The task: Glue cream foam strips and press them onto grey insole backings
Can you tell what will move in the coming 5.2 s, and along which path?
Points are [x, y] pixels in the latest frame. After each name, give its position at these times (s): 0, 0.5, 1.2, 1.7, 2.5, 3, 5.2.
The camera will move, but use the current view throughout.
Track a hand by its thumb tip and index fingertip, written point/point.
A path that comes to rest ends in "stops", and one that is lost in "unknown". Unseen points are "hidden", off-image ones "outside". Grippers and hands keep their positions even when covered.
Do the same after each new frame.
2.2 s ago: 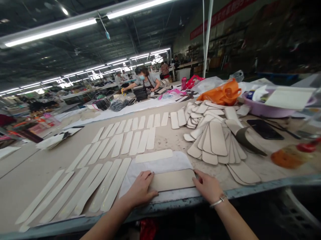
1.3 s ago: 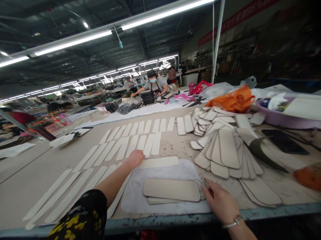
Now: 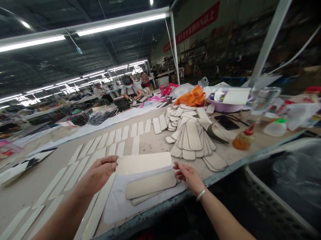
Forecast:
cream foam strip: [144, 163] [154, 180] [152, 184] [153, 185] [152, 184] [151, 184] hidden
right hand: [181, 164]/[176, 165] [181, 173]/[182, 178] [173, 176]/[177, 182] stops

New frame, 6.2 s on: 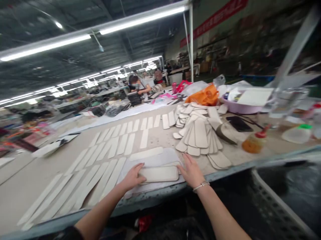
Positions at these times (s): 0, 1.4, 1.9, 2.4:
left hand: [142, 179]/[142, 168] [137, 182]/[142, 171] [146, 182]/[145, 170] [146, 185]/[147, 171]

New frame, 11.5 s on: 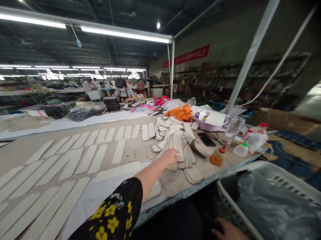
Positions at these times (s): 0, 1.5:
left hand: [179, 156]/[179, 152] [156, 159]/[160, 158]
right hand: [217, 228]/[217, 220] [222, 220]/[220, 213]

